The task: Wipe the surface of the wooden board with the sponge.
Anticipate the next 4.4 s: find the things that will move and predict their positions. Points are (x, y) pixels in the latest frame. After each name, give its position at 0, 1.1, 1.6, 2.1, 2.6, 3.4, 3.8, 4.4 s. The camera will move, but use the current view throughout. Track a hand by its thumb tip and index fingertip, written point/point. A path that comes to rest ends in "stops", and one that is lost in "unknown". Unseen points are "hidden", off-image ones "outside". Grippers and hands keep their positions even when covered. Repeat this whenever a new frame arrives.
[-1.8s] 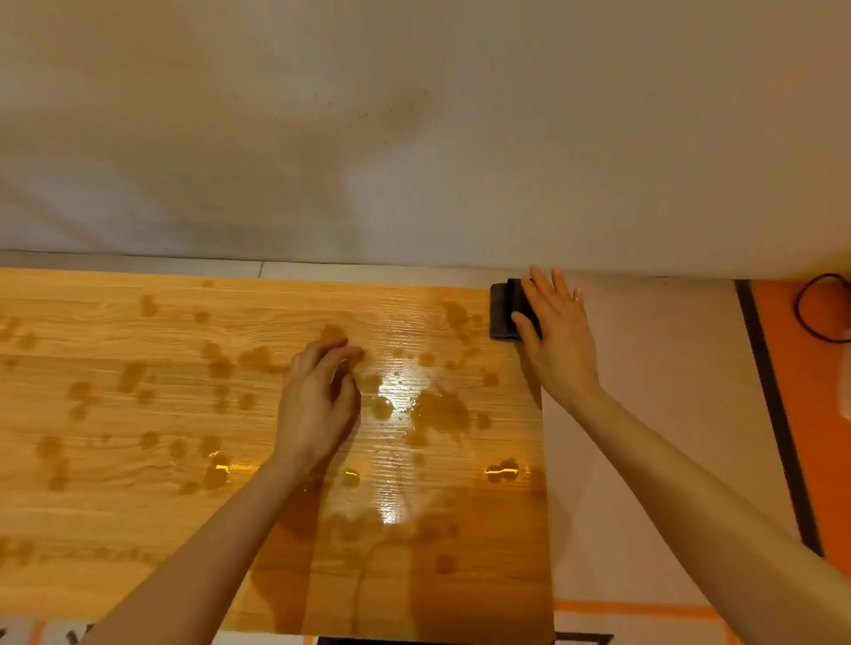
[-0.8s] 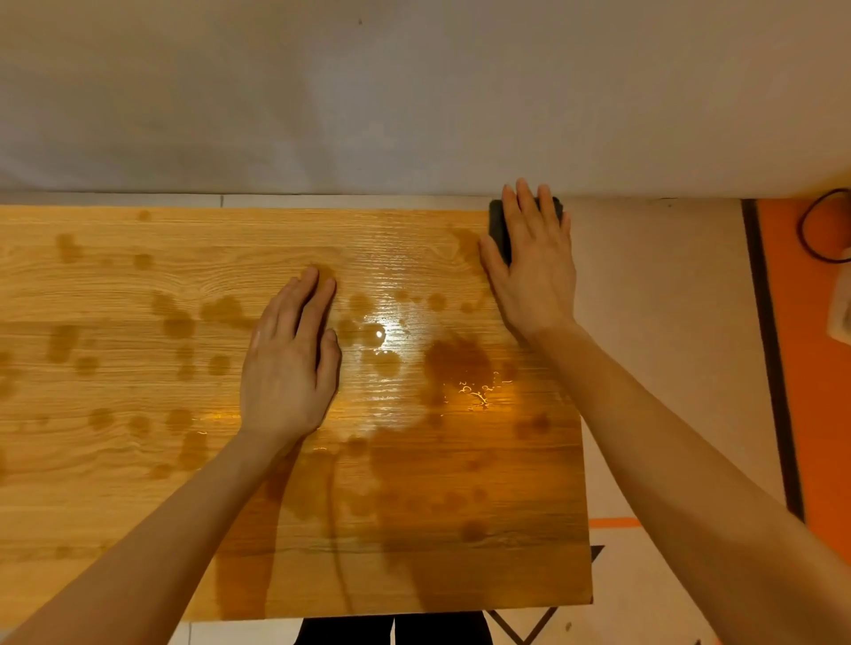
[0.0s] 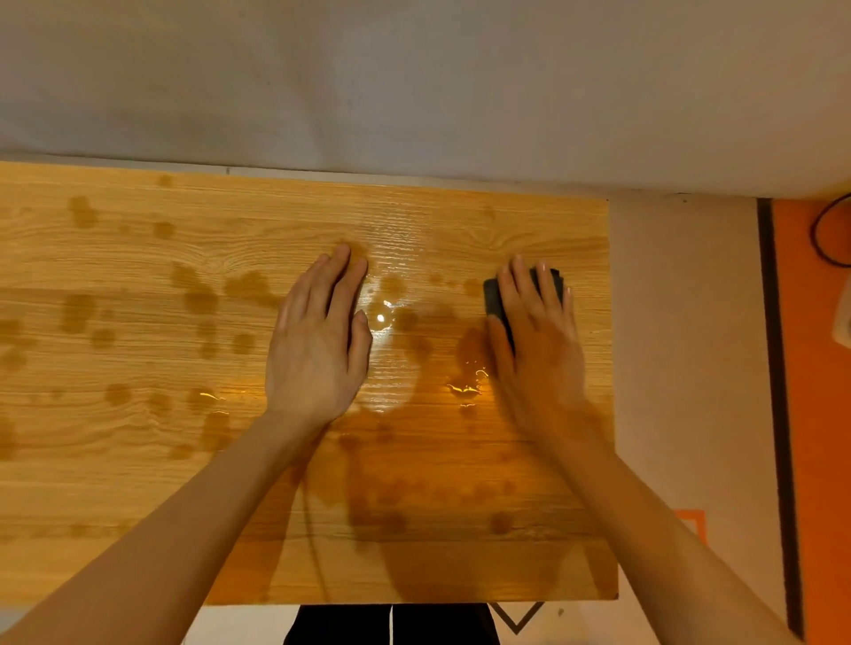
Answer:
dark gray sponge: (524, 305) (438, 262) (539, 285) (554, 337) (540, 372) (529, 411) (469, 468) (425, 476)
left hand: (356, 309)/(351, 259) (355, 307)/(352, 255) (356, 309)/(352, 258) (353, 307)/(351, 257) (355, 309)/(351, 259) (355, 401)/(349, 347) stops
right hand: (497, 313)/(510, 266) (409, 266)/(422, 222) (515, 280)/(547, 240) (533, 333)/(574, 296) (524, 370)/(575, 329) (501, 415)/(532, 365) (437, 488)/(446, 434) (393, 499)/(396, 445)

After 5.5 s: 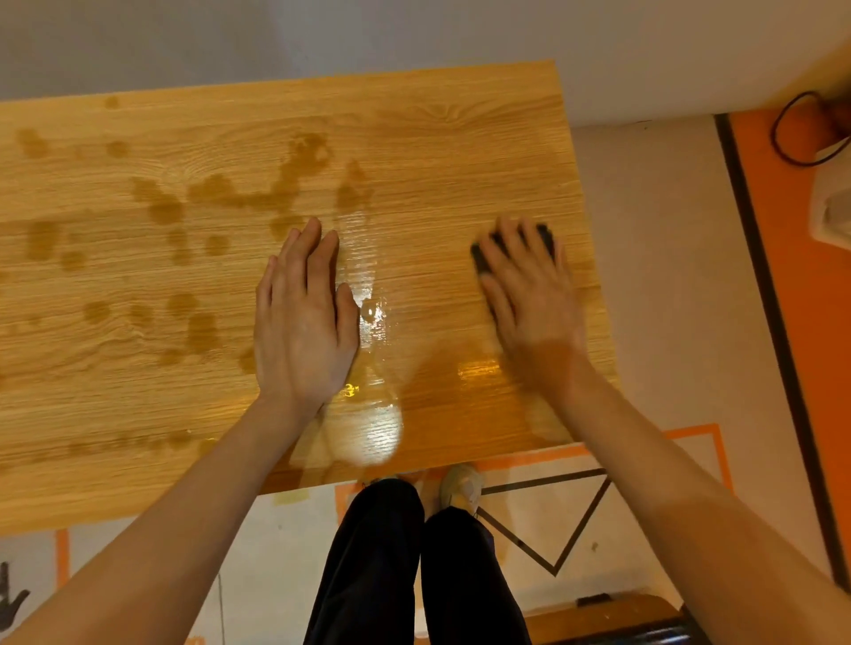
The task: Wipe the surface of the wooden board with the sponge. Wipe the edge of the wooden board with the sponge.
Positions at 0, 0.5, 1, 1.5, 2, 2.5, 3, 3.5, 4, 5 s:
dark gray sponge: (516, 262) (574, 270) (430, 367) (431, 389) (422, 408) (406, 441) (407, 438) (463, 433) (614, 412) (635, 374)
left hand: (335, 281)/(321, 233) (340, 284)/(322, 235) (334, 363)/(318, 306) (334, 360)/(317, 306) (337, 363)/(318, 307) (335, 363)/(318, 306) (336, 365)/(321, 308) (335, 362)/(321, 306) (375, 356)/(358, 303) (536, 284)/(530, 235)
right hand: (488, 270)/(485, 232) (549, 271)/(547, 234) (403, 389)/(398, 340) (402, 409)/(394, 362) (395, 423)/(395, 372) (382, 464)/(386, 402) (414, 456)/(374, 437) (463, 446)/(435, 424) (609, 434)/(598, 402) (625, 379)/(638, 329)

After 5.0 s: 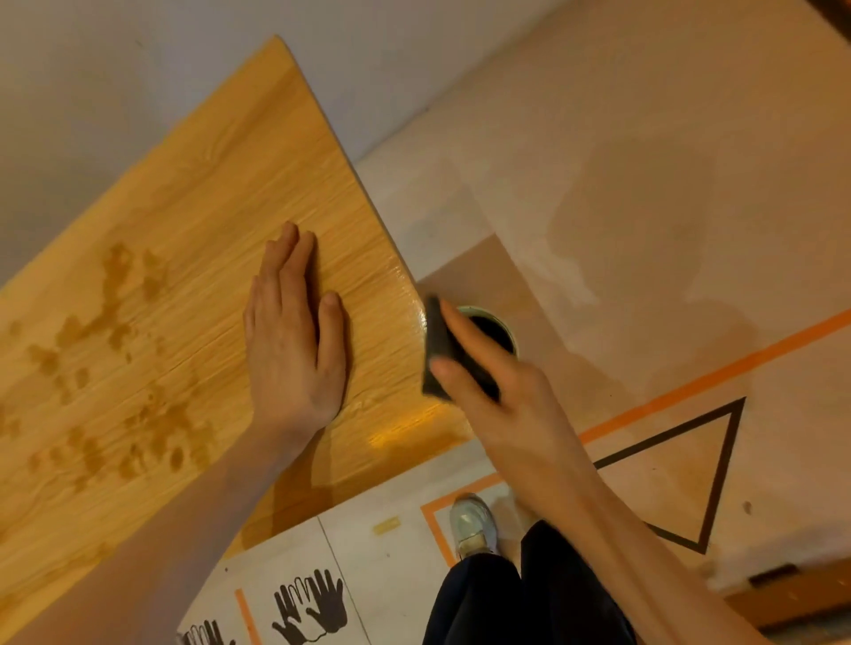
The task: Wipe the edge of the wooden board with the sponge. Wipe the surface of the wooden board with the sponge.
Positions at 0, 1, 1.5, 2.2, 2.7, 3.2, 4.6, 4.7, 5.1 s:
dark gray sponge: (452, 352) (368, 204) (354, 167) (313, 107) (311, 107) (297, 85) (148, 178) (111, 210) (118, 198)
left hand: (325, 290)/(304, 239) (326, 293)/(305, 239) (331, 291)/(307, 235) (230, 130)/(200, 98) (232, 133)/(200, 94) (234, 128)/(202, 98) (97, 243)/(70, 218) (100, 243)/(73, 218) (55, 323)/(24, 297)
right hand: (436, 366)/(437, 294) (359, 195)/(360, 156) (342, 157)/(346, 129) (311, 88)/(313, 70) (310, 97)/(310, 71) (292, 74)/(294, 45) (110, 164)/(144, 173) (69, 192)/(107, 196) (83, 186)/(115, 197)

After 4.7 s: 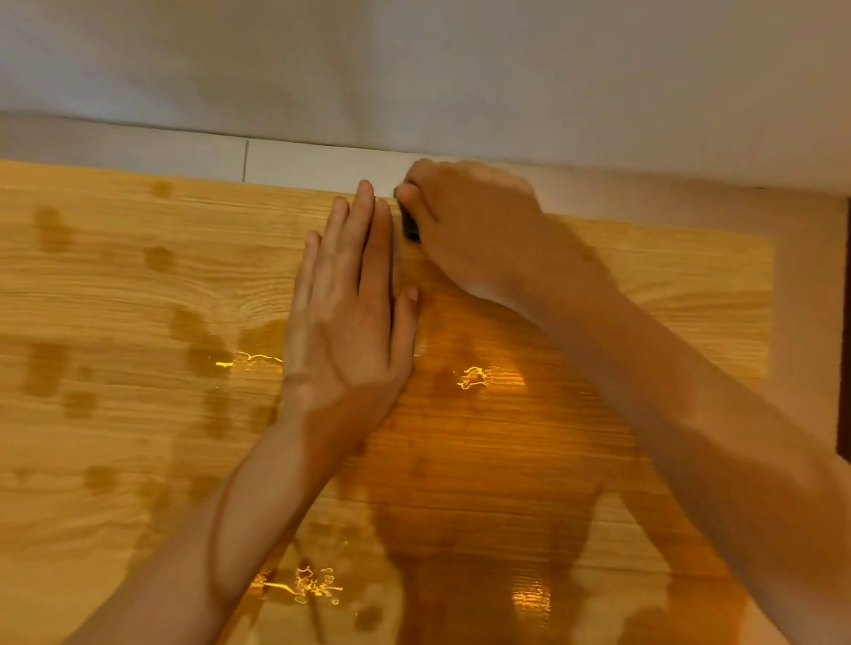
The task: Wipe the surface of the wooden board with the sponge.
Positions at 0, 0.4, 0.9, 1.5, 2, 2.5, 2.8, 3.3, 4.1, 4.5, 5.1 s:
dark gray sponge: (418, 214) (443, 215) (484, 216) (486, 314) (471, 333) (416, 333) (365, 397) (308, 366) (467, 396) (328, 433) (436, 466)
left hand: (404, 273)/(372, 196) (257, 315)/(218, 239) (237, 325)/(196, 250) (239, 323)/(194, 248) (231, 320)/(193, 242) (233, 320)/(193, 242) (236, 324)/(198, 252) (148, 410)/(113, 331) (147, 405)/(111, 332) stops
right hand: (402, 170)/(412, 180) (426, 179)/(424, 193) (475, 192)/(461, 167) (456, 328)/(451, 264) (441, 342)/(439, 275) (378, 340)/(379, 278) (327, 409)/(332, 340) (272, 380)/(278, 313) (433, 395)/(461, 335) (291, 444)/(314, 374) (398, 465)/(425, 400)

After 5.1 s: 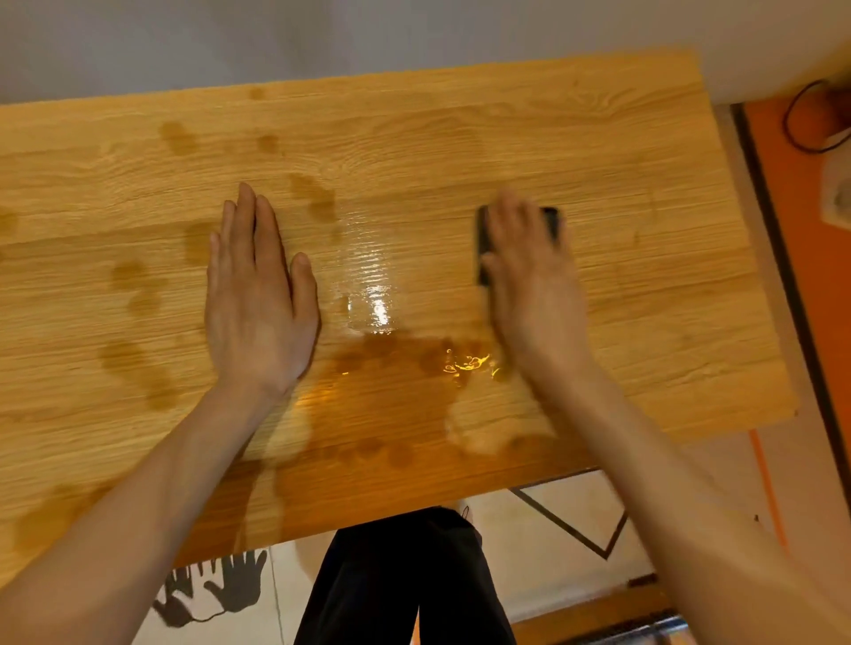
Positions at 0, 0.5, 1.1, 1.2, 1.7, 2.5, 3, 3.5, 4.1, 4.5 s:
dark gray sponge: (519, 246) (597, 257) (647, 209) (636, 239) (558, 284) (480, 303) (419, 285) (564, 332) (633, 384) (435, 422)
left hand: (289, 250)/(248, 196) (302, 338)/(261, 282) (302, 342)/(264, 283) (302, 343)/(264, 285) (299, 344)/(264, 284) (297, 339)/(259, 284) (297, 336)/(259, 280) (300, 338)/(261, 282) (295, 338)/(258, 282) (263, 425)/(246, 359)
right hand: (490, 254)/(496, 202) (579, 264)/(575, 216) (630, 206)/(634, 163) (611, 237)/(623, 194) (535, 298)/(529, 246) (457, 316)/(442, 272) (393, 293)/(382, 248) (540, 334)/(538, 287) (619, 386)/(627, 338) (424, 444)/(411, 391)

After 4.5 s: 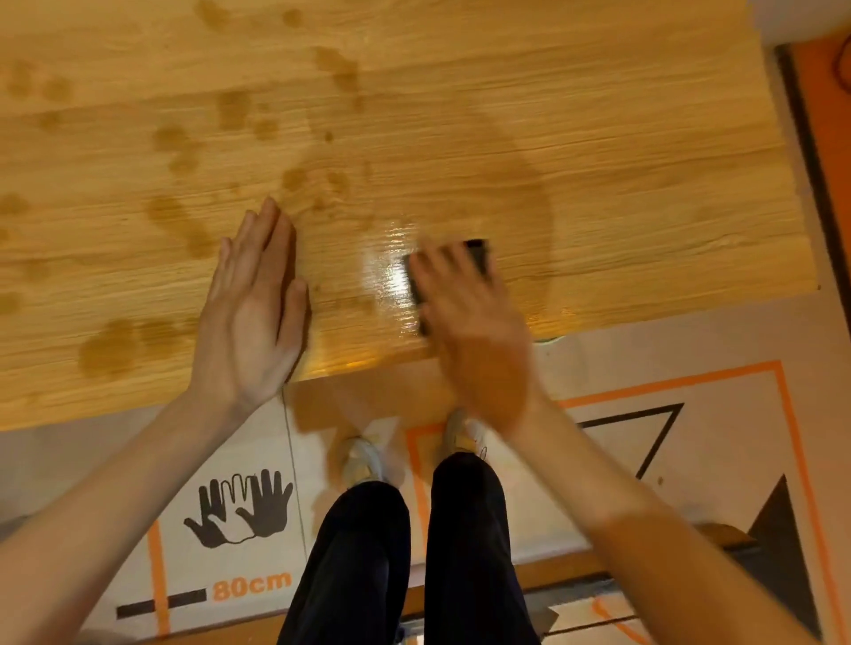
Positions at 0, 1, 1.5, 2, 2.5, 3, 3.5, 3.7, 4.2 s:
dark gray sponge: (449, 285) (451, 321) (456, 324) (485, 325) (441, 330) (219, 367) (340, 342) (361, 276) (308, 241)
left hand: (290, 270)/(275, 211) (283, 283)/(268, 223) (283, 282)/(268, 221) (283, 281)/(266, 222) (142, 296)/(130, 235) (76, 305)/(64, 246) (76, 303)/(62, 244) (76, 302)/(61, 243) (69, 307)/(60, 246)
right hand: (439, 307)/(427, 253) (433, 337)/(419, 288) (456, 343)/(434, 317) (470, 340)/(449, 317) (434, 350)/(415, 323) (229, 390)/(192, 361) (309, 350)/(318, 301) (333, 272)/(342, 228) (264, 231)/(293, 200)

